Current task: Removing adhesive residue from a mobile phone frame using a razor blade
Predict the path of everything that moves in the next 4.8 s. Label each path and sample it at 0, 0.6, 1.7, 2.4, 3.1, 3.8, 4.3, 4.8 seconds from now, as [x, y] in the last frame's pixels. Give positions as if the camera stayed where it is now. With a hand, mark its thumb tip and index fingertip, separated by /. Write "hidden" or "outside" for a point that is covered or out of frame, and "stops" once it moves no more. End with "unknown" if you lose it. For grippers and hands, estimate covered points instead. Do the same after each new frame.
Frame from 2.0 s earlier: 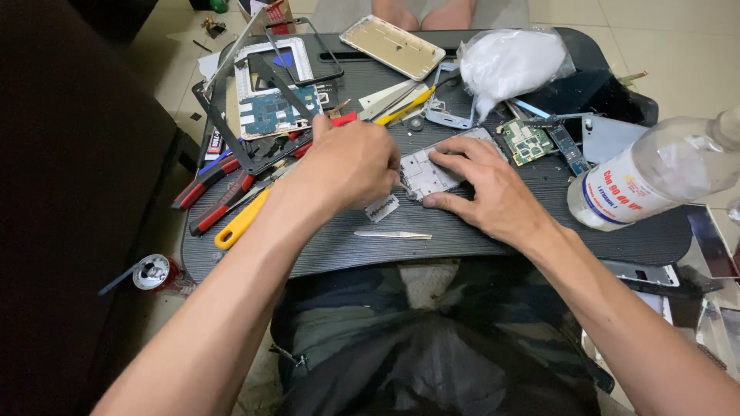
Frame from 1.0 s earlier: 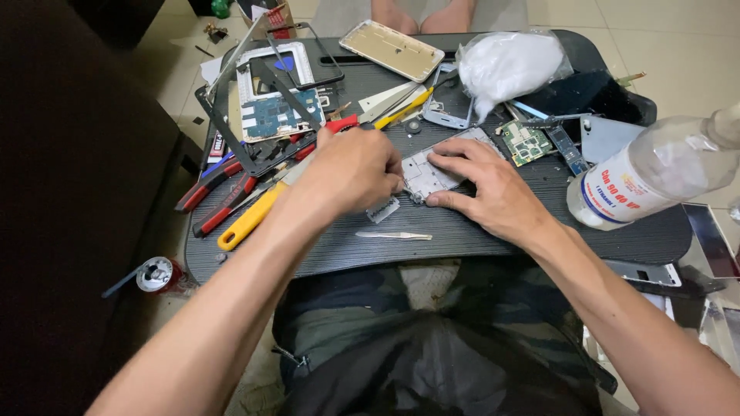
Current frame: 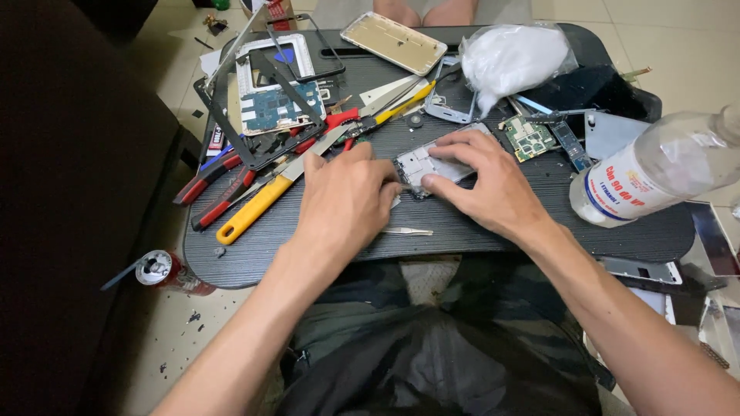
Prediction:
left hand: [392, 185]/[391, 185] [393, 193]/[390, 189] [402, 183]/[398, 190] [397, 192]/[392, 193] [401, 185]/[397, 185] [395, 185]/[390, 186] [394, 188]/[390, 190] [386, 150]/[384, 150]

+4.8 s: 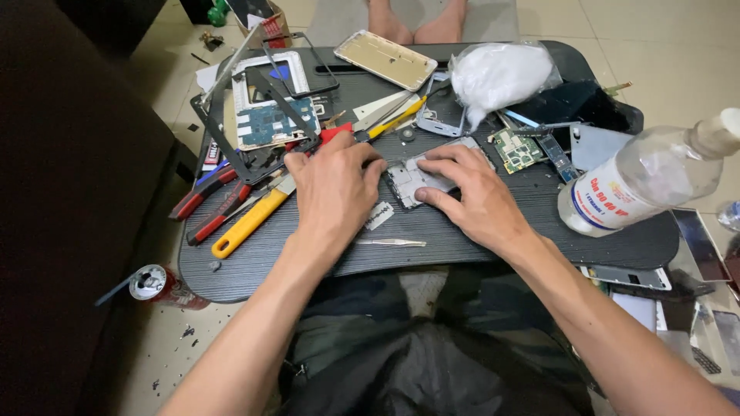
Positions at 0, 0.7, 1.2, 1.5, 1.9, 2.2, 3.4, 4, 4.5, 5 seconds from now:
curved metal tweezers: [395, 191] [393, 177] [388, 177] [386, 177] [382, 177] [379, 194] [291, 224] [347, 183] hidden hidden
left hand: [379, 164]/[377, 164] [385, 175]/[383, 177] [380, 165]/[379, 164] [387, 166]/[382, 164] [374, 182]/[371, 180] [380, 196]/[378, 193] [384, 223]/[372, 208] [358, 222]/[363, 209] [358, 216]/[380, 200] [372, 207]/[379, 197]
right hand: [417, 194]/[417, 164] [417, 194]/[417, 166] [417, 195]/[418, 165] [418, 196]/[420, 165] [443, 202]/[427, 180] [454, 192]/[436, 175] [445, 183]/[436, 158] stops

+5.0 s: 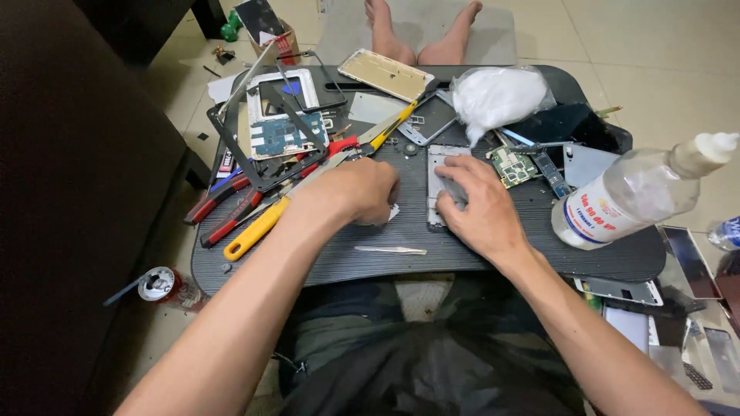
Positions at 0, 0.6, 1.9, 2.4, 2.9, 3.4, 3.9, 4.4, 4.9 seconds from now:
silver phone mid-frame: [447, 185] [443, 183] [453, 168] [453, 168] [449, 186] [437, 173] stops
double-edge razor blade: [392, 213] [393, 206] [398, 188] [408, 191] [415, 206] [417, 198] [419, 190] stops
left hand: [377, 215]/[384, 206] [385, 211]/[390, 199] [379, 200]/[379, 193] [403, 208]/[404, 189] [407, 212]/[409, 202] [404, 196]/[410, 189] [415, 188]/[417, 182] [411, 192]/[414, 186] [410, 192]/[411, 188]
right hand: [443, 194]/[436, 170] [443, 190]/[436, 168] [394, 197]/[399, 169] [418, 184]/[421, 167] [449, 175]/[479, 173] [444, 172]/[452, 169] [450, 158]/[446, 159] [449, 163]/[442, 168] [445, 162]/[443, 167]

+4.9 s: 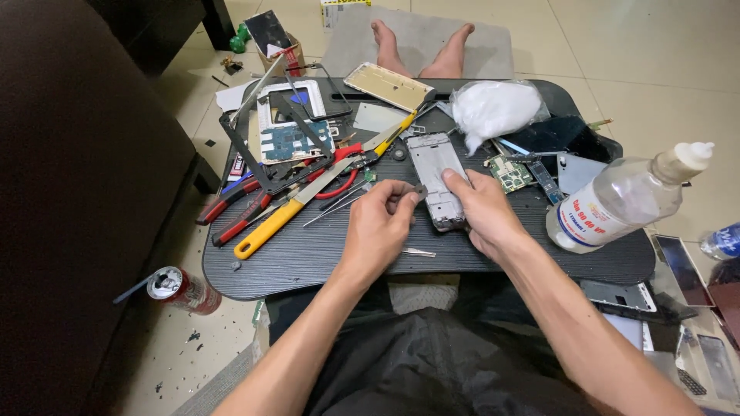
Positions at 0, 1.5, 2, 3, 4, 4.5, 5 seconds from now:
double-edge razor blade: [419, 193] [430, 199] [428, 197] [432, 199] [428, 196] [425, 194] [432, 189]
left hand: [413, 198]/[413, 195] [422, 205]/[422, 202] [423, 203]/[423, 202] [426, 206]/[426, 204] [423, 204]/[423, 202] [422, 201]/[423, 199] [427, 196]/[429, 193]

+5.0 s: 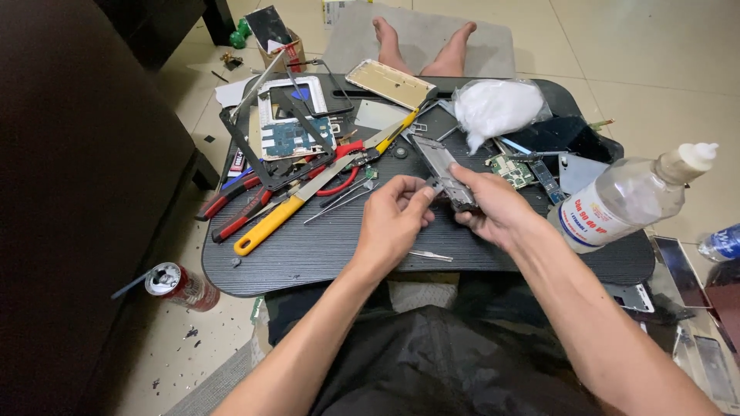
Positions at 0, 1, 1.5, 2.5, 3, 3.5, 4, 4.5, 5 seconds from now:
double-edge razor blade: [434, 186] [433, 191] [422, 189] [401, 184] stops
curved metal tweezers: [339, 201] [339, 201] [339, 201] [377, 203] [372, 212] [366, 196] [368, 197] [424, 204] [428, 202]
left hand: [429, 193]/[430, 190] [427, 196]/[425, 194] [391, 199]/[392, 185] [373, 212]/[370, 204] [372, 222]/[374, 207] [360, 206]/[355, 197] [361, 203]/[360, 201] [427, 206]/[427, 203] [429, 207]/[431, 196]
right hand: [451, 165]/[451, 182] [458, 160]/[458, 179] [458, 167]/[469, 175] [458, 169]/[466, 175] stops

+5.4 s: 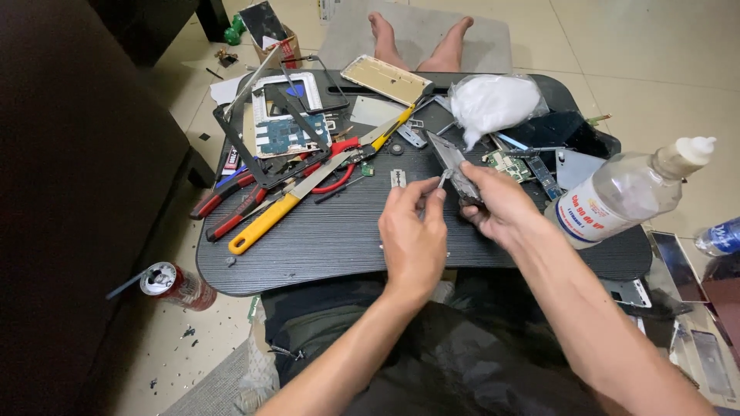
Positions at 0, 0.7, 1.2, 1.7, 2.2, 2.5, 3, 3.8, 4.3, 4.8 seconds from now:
curved metal tweezers: [441, 184] [450, 178] [451, 177] [453, 179] [456, 183] [454, 180] [453, 177] [450, 175] [452, 179] [462, 194]
left hand: [440, 195]/[441, 182] [450, 192]/[450, 180] [448, 189]/[449, 178] [453, 193]/[451, 181] [454, 196]/[453, 184] [452, 194]/[451, 183] [451, 191]/[450, 180] [447, 187]/[445, 178] [450, 191]/[449, 181] [463, 206]/[461, 196]

